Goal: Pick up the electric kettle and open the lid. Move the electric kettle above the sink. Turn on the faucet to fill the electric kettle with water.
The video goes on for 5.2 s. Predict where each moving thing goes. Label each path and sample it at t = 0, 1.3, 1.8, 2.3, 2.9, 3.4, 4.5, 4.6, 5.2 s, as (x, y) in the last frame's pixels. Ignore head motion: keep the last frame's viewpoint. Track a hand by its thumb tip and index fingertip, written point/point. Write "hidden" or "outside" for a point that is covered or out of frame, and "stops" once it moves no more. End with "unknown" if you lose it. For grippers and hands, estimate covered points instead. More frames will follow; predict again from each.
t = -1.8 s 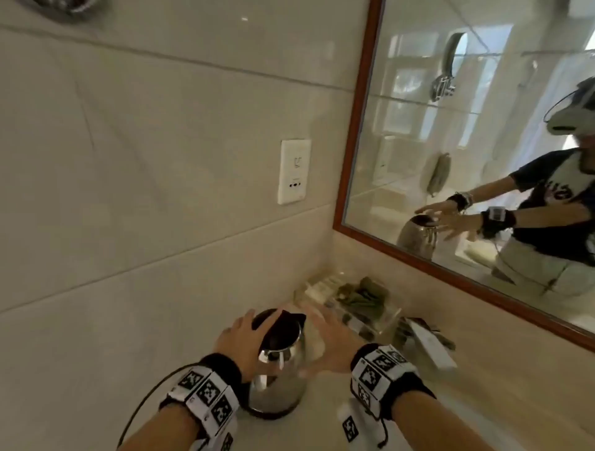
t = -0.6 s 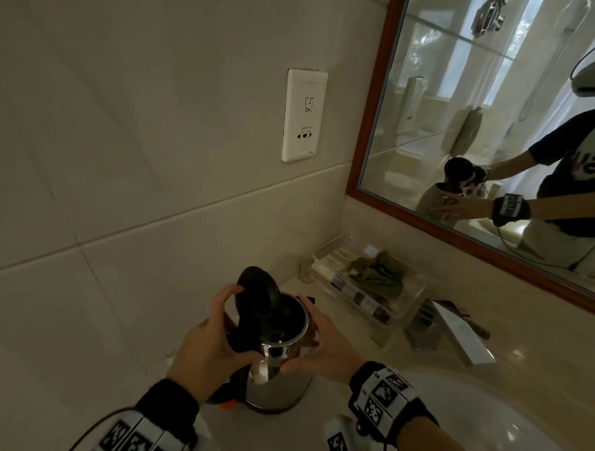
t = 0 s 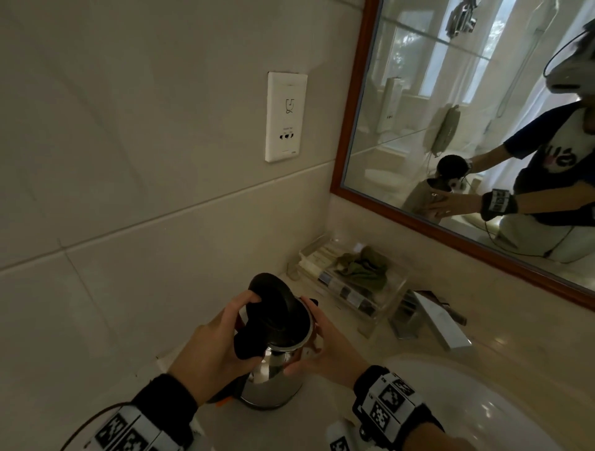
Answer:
steel electric kettle with black lid: (273, 352) (464, 420) (470, 412) (461, 411) (457, 418) (456, 419) (455, 415) stops
left hand: (266, 357)/(263, 299) (446, 420)/(434, 364) (449, 419)/(427, 355) (434, 416)/(426, 358) (439, 416)/(426, 354) (443, 415)/(430, 359) (441, 411)/(430, 350) stops
right hand: (285, 366)/(299, 297) (461, 427)/(461, 367) (462, 317)/(455, 300) (462, 310)/(446, 307) (464, 424)/(461, 354) (466, 427)/(468, 364) (465, 423)/(461, 367) (466, 427)/(461, 370) (466, 427)/(463, 371)

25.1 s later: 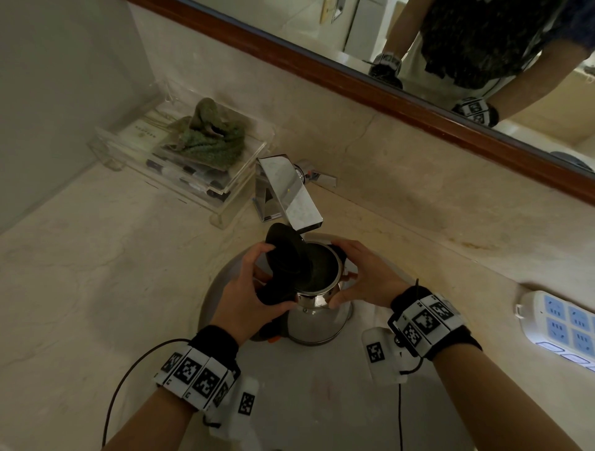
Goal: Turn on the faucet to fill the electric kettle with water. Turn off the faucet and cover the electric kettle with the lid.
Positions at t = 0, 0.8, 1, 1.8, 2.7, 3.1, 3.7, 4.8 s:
steel electric kettle with black lid: (312, 295) (312, 296) (312, 296) (312, 294) (314, 307) (316, 308) (323, 312) outside
left hand: (297, 304)/(281, 248) (299, 304)/(283, 250) (298, 304)/(284, 252) (299, 302)/(282, 248) (302, 324)/(315, 263) (304, 322)/(321, 259) (321, 327)/(305, 258) outside/(590, 391)
right hand: (327, 302)/(331, 240) (330, 266)/(345, 202) (331, 248)/(341, 189) (338, 239)/(333, 192) (325, 324)/(339, 260) (328, 326)/(353, 251) (334, 333)/(347, 267) outside

